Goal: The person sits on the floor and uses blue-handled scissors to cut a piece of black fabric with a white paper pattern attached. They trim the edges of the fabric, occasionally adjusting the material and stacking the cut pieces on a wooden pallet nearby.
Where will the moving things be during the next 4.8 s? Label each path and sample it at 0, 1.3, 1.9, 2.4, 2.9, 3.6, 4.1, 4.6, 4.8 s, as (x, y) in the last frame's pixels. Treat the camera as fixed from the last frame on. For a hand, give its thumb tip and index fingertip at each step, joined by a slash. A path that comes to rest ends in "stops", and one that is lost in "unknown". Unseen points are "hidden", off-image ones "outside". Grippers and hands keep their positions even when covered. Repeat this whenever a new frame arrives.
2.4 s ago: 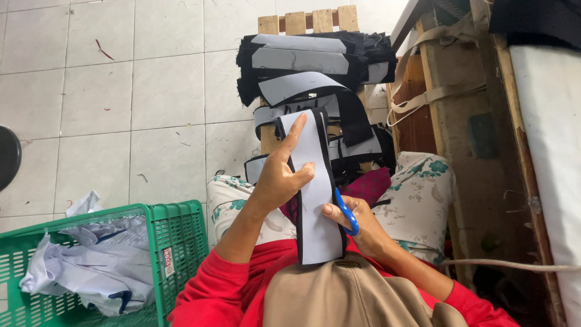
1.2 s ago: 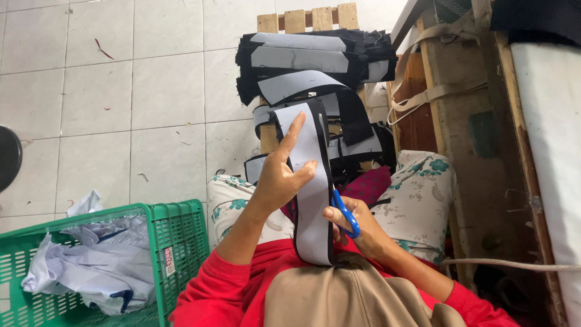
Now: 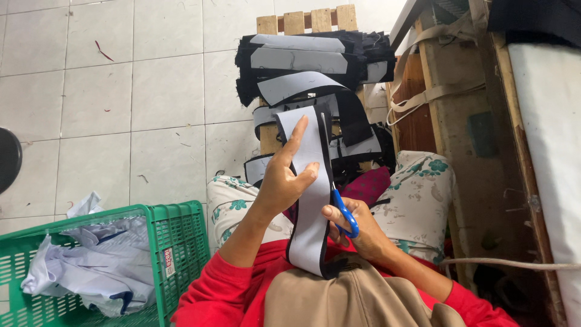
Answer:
blue-handled scissors: (336, 195) (332, 191) (333, 192) (330, 191) (335, 187) (340, 182) (343, 178) (380, 134) (403, 116)
black fabric strip with white pattern: (311, 186) (309, 182) (310, 187) (309, 182) (312, 190) (313, 196) (311, 196) (318, 182) (341, 164)
left hand: (316, 167)/(307, 118) (315, 157)/(305, 120) (315, 174)/(304, 120) (308, 153)/(304, 124) (318, 172)/(307, 124) (325, 181)/(317, 131) (315, 180)/(315, 136) (308, 155)/(302, 140) (350, 205)/(355, 192)
right hand: (321, 208)/(329, 222) (320, 209)/(326, 223) (322, 209)/(325, 224) (321, 211)/(326, 224) (324, 207)/(326, 221) (327, 203)/(328, 218) (332, 198)/(334, 214) (347, 166)/(352, 172) (358, 143)/(360, 146)

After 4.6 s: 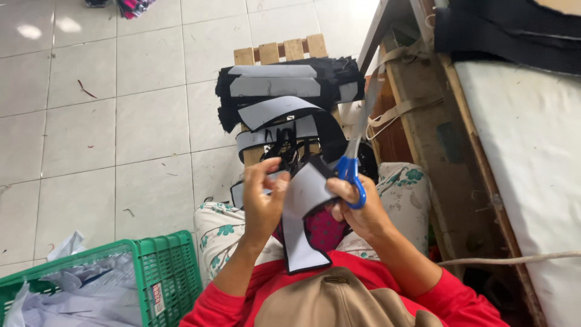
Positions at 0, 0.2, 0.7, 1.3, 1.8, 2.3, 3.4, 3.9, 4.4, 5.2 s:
blue-handled scissors: (353, 150) (369, 132) (346, 136) (332, 144) (311, 187) (304, 191) (309, 202) stops
black fabric strip with white pattern: (300, 200) (318, 181) (259, 168) (273, 154) (232, 144) (236, 159) (237, 162) (240, 165) (241, 166) (250, 171)
left hand: (287, 175)/(280, 161) (329, 218)/(333, 206) (289, 188)/(282, 218) (295, 164)/(293, 158) (271, 140)/(254, 129) (277, 154)/(259, 144) (279, 159)/(262, 147) (284, 168)/(268, 156) (285, 167)/(269, 155) (293, 176)/(278, 163)
right hand: (326, 182)/(332, 187) (332, 160)/(335, 163) (311, 172)/(316, 171) (312, 182)/(320, 183) (311, 225)/(306, 221) (307, 226)/(304, 227) (307, 231)/(320, 239) (312, 236)/(307, 234) (308, 232)/(313, 238) (310, 230)/(313, 236)

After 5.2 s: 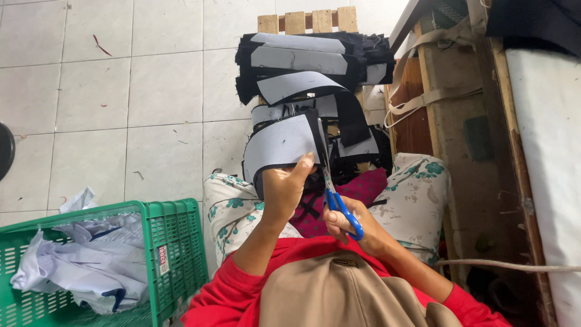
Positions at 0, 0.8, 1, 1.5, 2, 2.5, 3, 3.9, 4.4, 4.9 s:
blue-handled scissors: (329, 183) (332, 184) (331, 184) (332, 183) (338, 180) (355, 167) (424, 130) (394, 126) (362, 147) (371, 159)
black fabric strip with white pattern: (268, 147) (272, 153) (271, 153) (273, 157) (270, 160) (307, 180) (365, 162) (292, 109) (288, 114) (288, 114)
left hand: (313, 157)/(298, 142) (314, 167)/(301, 151) (315, 168)/(301, 152) (318, 172)/(307, 154) (312, 178)/(305, 163) (339, 209)/(340, 199) (326, 202)/(323, 189) (253, 116)/(241, 96) (266, 159)/(255, 162) (320, 108)/(338, 89)
right hand: (324, 214)/(326, 220) (322, 215)/(330, 227) (321, 215)/(332, 228) (323, 214)/(331, 226) (327, 208)/(331, 224) (355, 180)/(331, 194) (390, 152)/(384, 139) (361, 146)/(366, 148) (345, 164)/(351, 166) (352, 174)/(354, 176)

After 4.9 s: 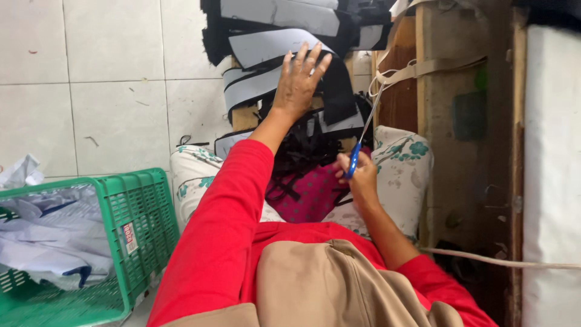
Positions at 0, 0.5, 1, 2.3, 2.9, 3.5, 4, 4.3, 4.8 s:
blue-handled scissors: (360, 141) (373, 136) (380, 134) (382, 136) (311, 144) (361, 114) (380, 103) (381, 104) (421, 109)
black fabric strip with white pattern: (268, 84) (288, 96) (290, 102) stops
black fabric strip with white pattern: (289, 42) (289, 42) (289, 34) (338, 15) (277, 64) (295, 85) (285, 84) (282, 82) (279, 84)
left hand: (306, 77)/(329, 56) (331, 102)/(332, 96) (302, 28)/(299, 31) (368, 25)/(368, 47) (262, 71)/(258, 80) (256, 84)/(255, 91) (253, 82)/(261, 95) (250, 83)/(260, 94) (252, 94)/(255, 101)
right hand: (339, 156)/(341, 159) (350, 148)/(351, 151) (353, 149)/(354, 150) (357, 147)/(356, 149) (306, 157)/(313, 167) (348, 113)/(351, 126) (368, 122)/(395, 116) (372, 129)/(402, 118) (402, 133)/(413, 135)

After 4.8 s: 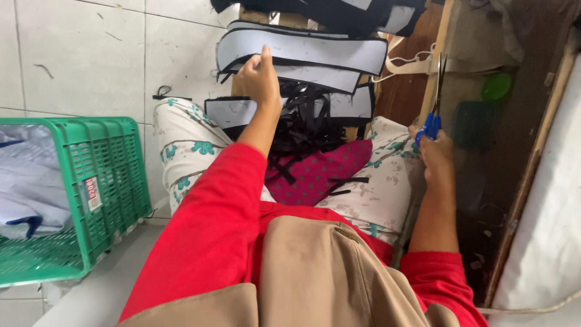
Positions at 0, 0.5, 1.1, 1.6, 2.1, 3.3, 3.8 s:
blue-handled scissors: (436, 107) (356, 100) (332, 100) (332, 95) hidden (377, 108) (375, 107)
black fabric strip with white pattern: (301, 49) (308, 60) stops
black fabric strip with white pattern: (289, 109) (284, 110) (295, 132) (295, 166) outside (303, 97) (303, 97)
bunch of black fabric scraps: (304, 125) (304, 125) (304, 125) (304, 125) hidden (293, 133) (171, 36)
left hand: (262, 53)/(262, 62) (236, 119)/(226, 103) (257, 178)/(265, 162) (232, 154)/(225, 157) (496, 236)/(489, 207) (289, 135)/(293, 123) (188, 63)/(151, 28)
right hand: (411, 128)/(419, 132) (339, 128)/(351, 124) (323, 129)/(333, 127) (323, 122)/(329, 122) (411, 128)/(397, 136) (361, 122)/(362, 128) (361, 125)/(360, 127)

